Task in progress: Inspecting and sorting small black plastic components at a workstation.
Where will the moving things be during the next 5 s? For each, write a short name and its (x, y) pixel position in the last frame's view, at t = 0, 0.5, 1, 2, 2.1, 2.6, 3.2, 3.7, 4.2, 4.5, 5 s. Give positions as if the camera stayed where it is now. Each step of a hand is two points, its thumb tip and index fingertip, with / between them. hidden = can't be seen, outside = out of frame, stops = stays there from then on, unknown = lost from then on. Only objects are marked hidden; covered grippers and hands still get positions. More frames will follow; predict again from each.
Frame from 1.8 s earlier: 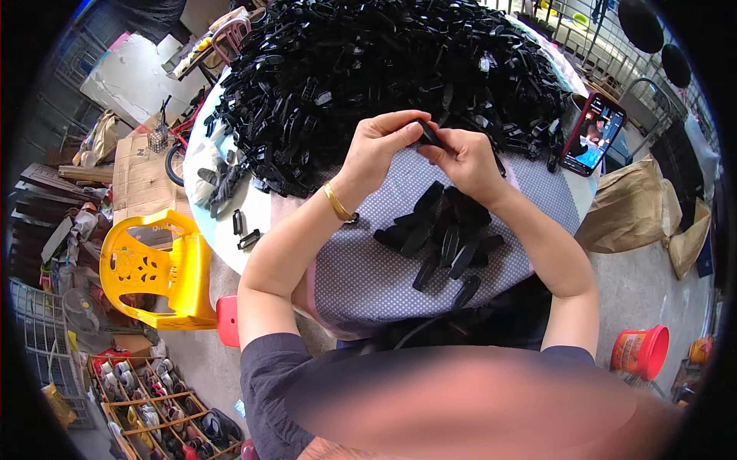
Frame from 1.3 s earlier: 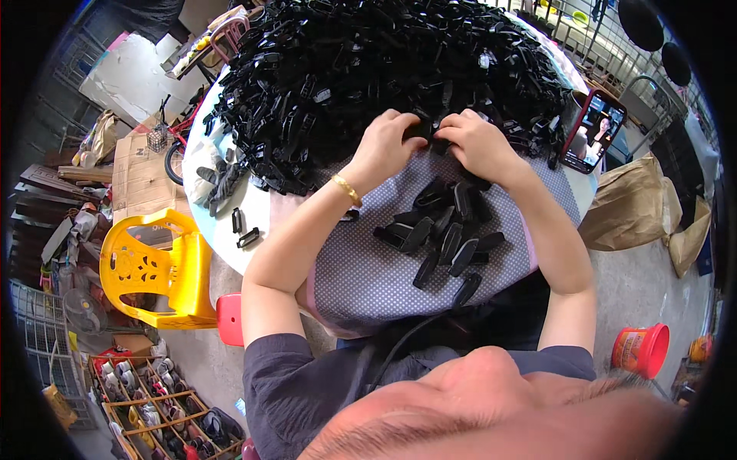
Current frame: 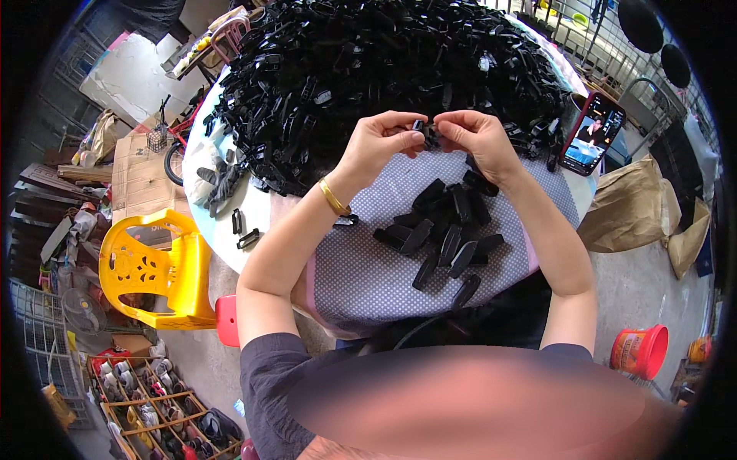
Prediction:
left hand: (419, 140)/(422, 117) (420, 134)/(420, 114) (414, 124)/(423, 111) (430, 143)/(415, 136) (422, 149)/(414, 134) (423, 139)/(419, 111) (424, 140)/(422, 113) (422, 132)/(419, 103) (419, 130)/(431, 119) (445, 188)/(459, 165) (445, 150)/(434, 134)
right hand: (441, 123)/(435, 119) (437, 125)/(431, 125) (421, 149)/(422, 136) (465, 151)/(466, 142) (466, 132)/(463, 116) (441, 131)/(430, 125) (441, 132)/(440, 127) (432, 136)/(434, 126) (427, 157)/(429, 139) (475, 146)/(479, 133) (476, 138)/(471, 128)

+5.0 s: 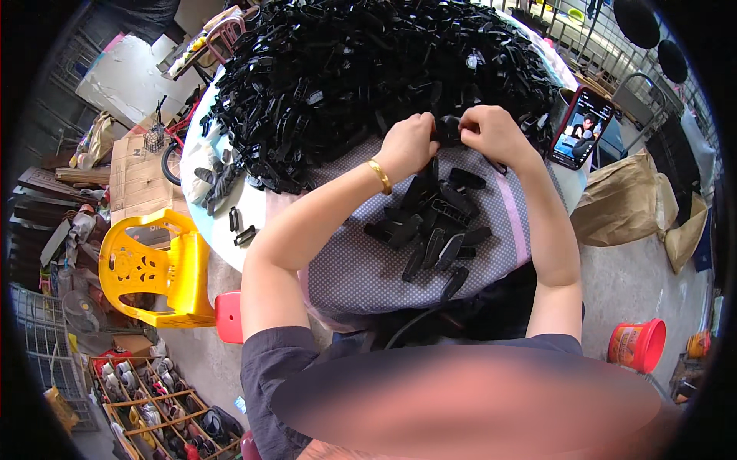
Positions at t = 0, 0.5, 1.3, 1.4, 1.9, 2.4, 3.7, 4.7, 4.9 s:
black plastic clip: (447, 130) (429, 124) (422, 128) (423, 126) (427, 134) (423, 125) hidden hidden hidden
black plastic clip: hidden hidden hidden hidden hidden hidden (450, 152) (410, 127) (415, 126)
left hand: (436, 146)/(424, 131) (420, 137)/(421, 126) (417, 137)/(419, 122) (417, 134)/(422, 121) (409, 127)/(417, 118) (422, 135)/(426, 113) (457, 214)/(463, 199) (417, 140)/(412, 114) (419, 139)/(418, 117)
right hand: (465, 134)/(460, 124) (439, 121)/(431, 107) (428, 127)/(427, 128) (427, 128)/(429, 127) (418, 148)/(420, 145) (415, 143)/(408, 131) (449, 158)/(448, 147) (426, 137)/(418, 120) (426, 139)/(420, 122)

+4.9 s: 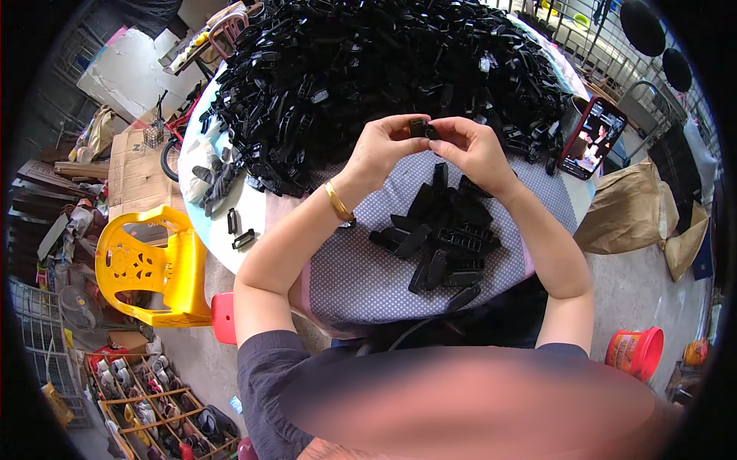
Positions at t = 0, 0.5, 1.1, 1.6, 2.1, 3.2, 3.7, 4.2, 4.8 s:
black plastic clip: hidden hidden hidden hidden (407, 135) (430, 127) (437, 133) hidden hidden
left hand: (427, 144)/(426, 121) (419, 143)/(421, 118) (421, 129)/(431, 118) (447, 185)/(462, 158) (402, 143)/(401, 129) (423, 136)/(427, 121) (424, 126)/(431, 113) (455, 210)/(470, 182) (418, 143)/(421, 121)
right hand: (434, 144)/(428, 126) (437, 144)/(433, 129) (427, 150)/(429, 136) (471, 146)/(467, 124) (461, 158)/(462, 147) (440, 138)/(437, 119) (429, 145)/(433, 128) (489, 168)/(497, 146) (454, 131)/(451, 111)

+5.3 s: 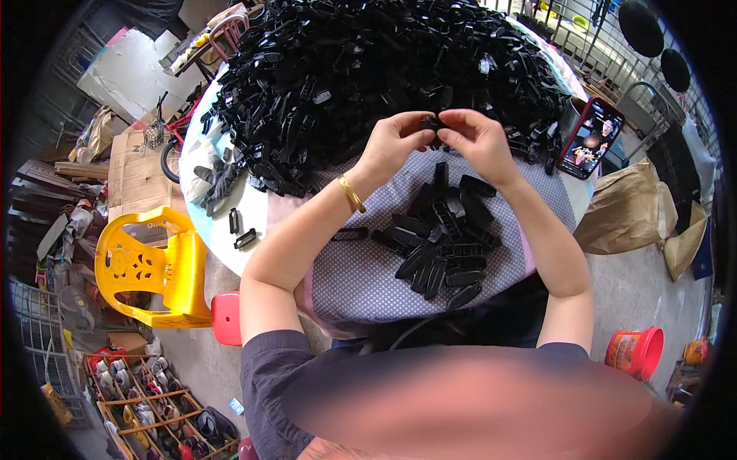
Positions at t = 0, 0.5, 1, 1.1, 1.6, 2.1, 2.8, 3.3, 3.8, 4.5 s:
black plastic clip: (433, 125) (438, 125) (440, 127) (442, 127) (442, 134) (415, 192) (397, 196) stops
black plastic clip: hidden hidden hidden hidden hidden hidden (447, 124) (434, 134) (432, 131) (438, 139)
left hand: (430, 137)/(431, 117) (424, 132)/(429, 114) (427, 132)/(430, 112) (429, 130)/(433, 112) (430, 132)/(439, 118) (434, 181)/(432, 169) (433, 143)/(430, 129) (426, 141)/(430, 122) (422, 134)/(425, 114) (431, 149)/(442, 127)
right hand: (442, 133)/(441, 118) (441, 137)/(443, 121) (443, 139)/(446, 124) (442, 138)/(446, 123) (431, 148)/(432, 135) (464, 137)/(461, 124) (444, 140)/(447, 118) (447, 122)/(439, 121) (436, 134)/(439, 131) (447, 144)/(436, 125)

